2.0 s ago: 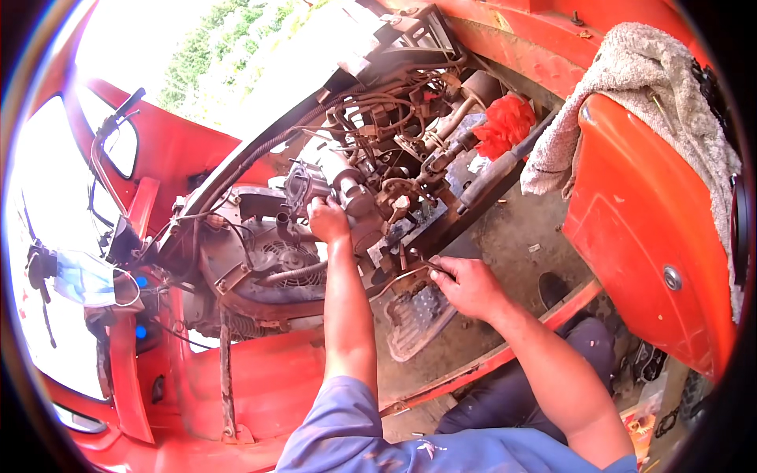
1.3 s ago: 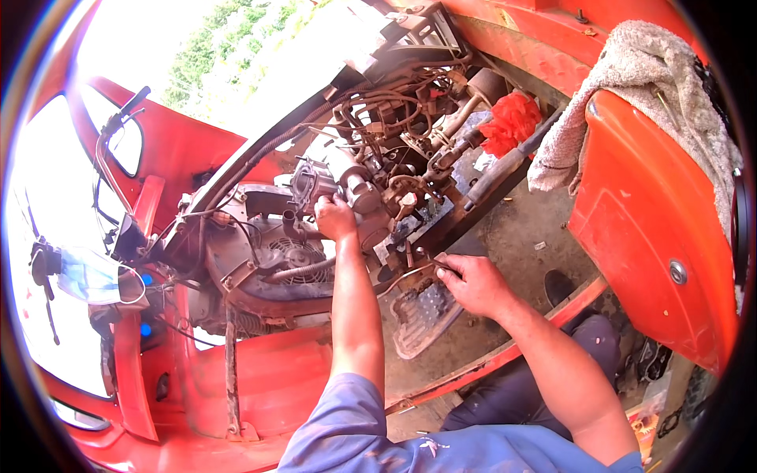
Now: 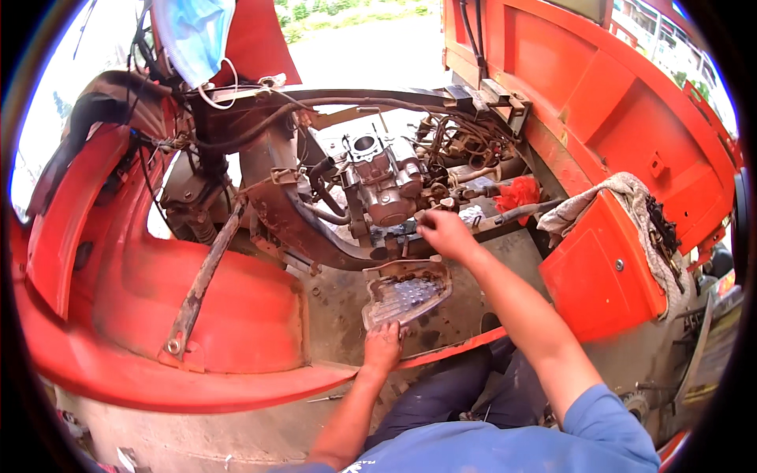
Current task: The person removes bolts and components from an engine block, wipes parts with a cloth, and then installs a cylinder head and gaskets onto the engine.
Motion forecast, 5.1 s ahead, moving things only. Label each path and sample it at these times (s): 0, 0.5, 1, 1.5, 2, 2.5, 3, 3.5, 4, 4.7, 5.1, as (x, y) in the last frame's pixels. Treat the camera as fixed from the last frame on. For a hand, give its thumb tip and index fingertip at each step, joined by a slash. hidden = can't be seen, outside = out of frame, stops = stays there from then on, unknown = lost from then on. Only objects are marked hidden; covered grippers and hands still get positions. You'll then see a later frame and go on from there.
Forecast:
metal wrench: (401, 332) (408, 343) (414, 354) stops
left hand: (406, 331)/(398, 329) (415, 351)/(406, 350) stops
right hand: (418, 230)/(421, 224) (393, 176)/(394, 176) stops

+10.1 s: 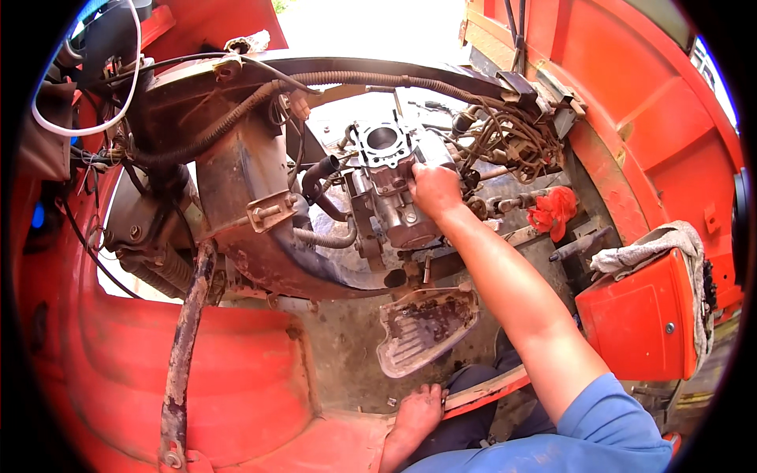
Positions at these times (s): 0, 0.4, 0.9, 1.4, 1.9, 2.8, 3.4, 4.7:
metal wrench: (445, 394) (445, 395) (426, 396) (437, 181) (429, 185) (431, 191) (421, 197) (433, 188)
right hand: (412, 182)/(420, 180) (412, 189)/(423, 188) (443, 394)/(428, 382) (457, 194)/(445, 179) (450, 203)/(436, 184) (436, 198)/(432, 207) (423, 205)/(417, 214) (435, 192)/(445, 212)

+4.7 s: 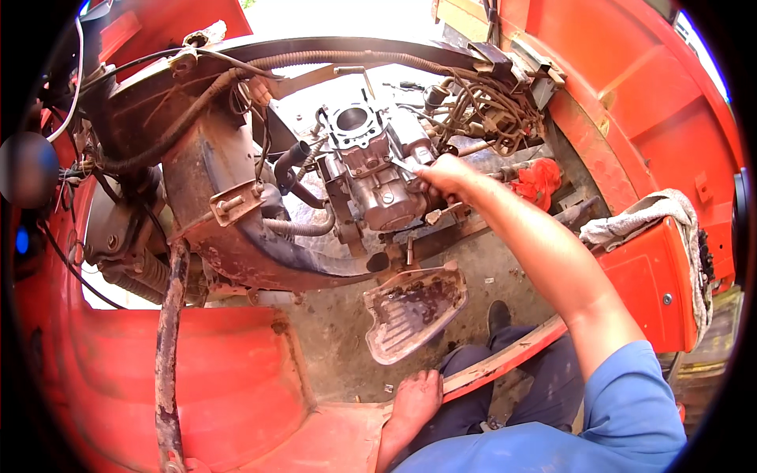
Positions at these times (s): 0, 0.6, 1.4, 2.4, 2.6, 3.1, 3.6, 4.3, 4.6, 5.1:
metal wrench: (409, 167) (403, 175) (381, 183) (369, 189) (381, 180) (353, 191) (370, 192) (377, 181) (389, 189) (361, 184)
right hand: (411, 171)/(423, 191) (408, 177)/(412, 195) (391, 184)/(388, 199) (369, 197)/(365, 208) (389, 184)/(386, 196) (347, 193)/(340, 203) (379, 197)/(374, 210) (386, 190)/(384, 199) (371, 174)/(372, 188) (359, 185)/(354, 190)

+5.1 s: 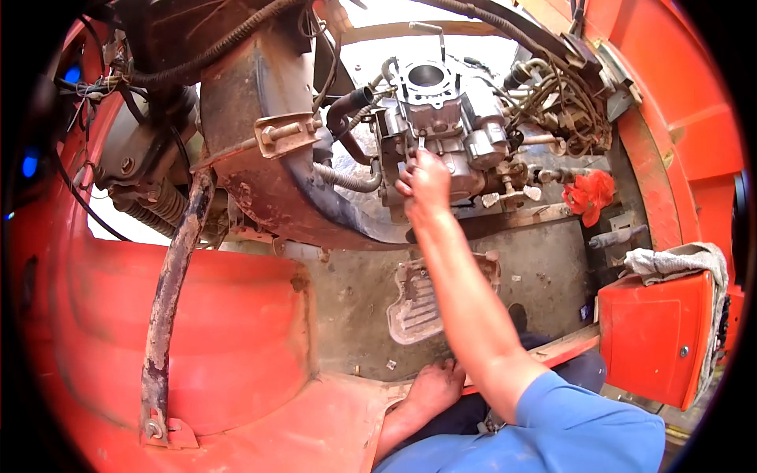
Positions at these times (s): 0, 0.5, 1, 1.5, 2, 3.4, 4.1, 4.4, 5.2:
metal wrench: (421, 147) (434, 145) (429, 149) (430, 146) (428, 147) (467, 133) (466, 141) stops
right hand: (419, 148)/(412, 152) (436, 147)/(427, 155) (434, 155)/(428, 167) (431, 148)/(425, 159) (428, 139)/(422, 152) (466, 134)/(472, 150) (470, 152)/(480, 141) (471, 150)/(468, 167) (469, 148)/(470, 167)

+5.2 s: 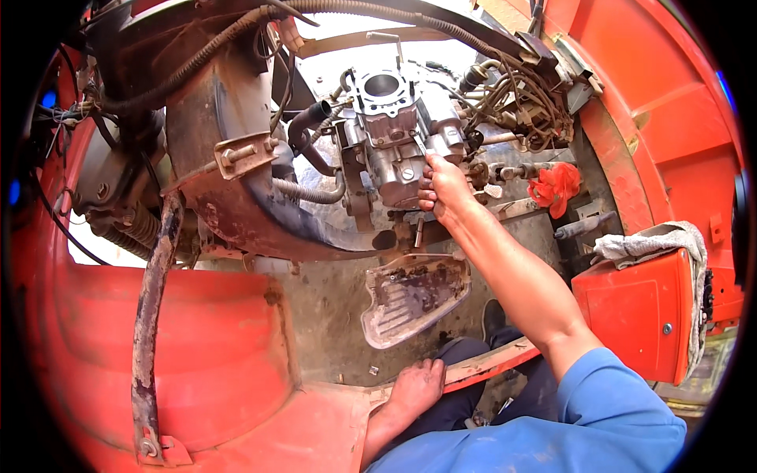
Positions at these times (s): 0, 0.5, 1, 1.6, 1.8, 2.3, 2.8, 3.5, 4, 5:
metal wrench: (422, 149) (415, 149) (398, 151) (398, 153) (394, 155) (492, 277) (518, 427) hidden hidden hidden
left hand: (443, 370)/(434, 371) (441, 369)/(432, 370) (442, 370)/(433, 371) (443, 370)/(435, 370) (445, 370)/(437, 370) (427, 359)/(418, 361) (417, 345)/(405, 343) (403, 335)/(393, 333) (433, 349)/(413, 346) (453, 383)/(435, 381)
right hand: (428, 152)/(429, 171) (423, 155)/(416, 176) (406, 156)/(406, 174) (402, 150)/(405, 167) (398, 156)/(397, 171) (513, 307)/(492, 303) (514, 432)/(509, 432) (492, 434)/(492, 433) (663, 424)/(667, 413) unknown

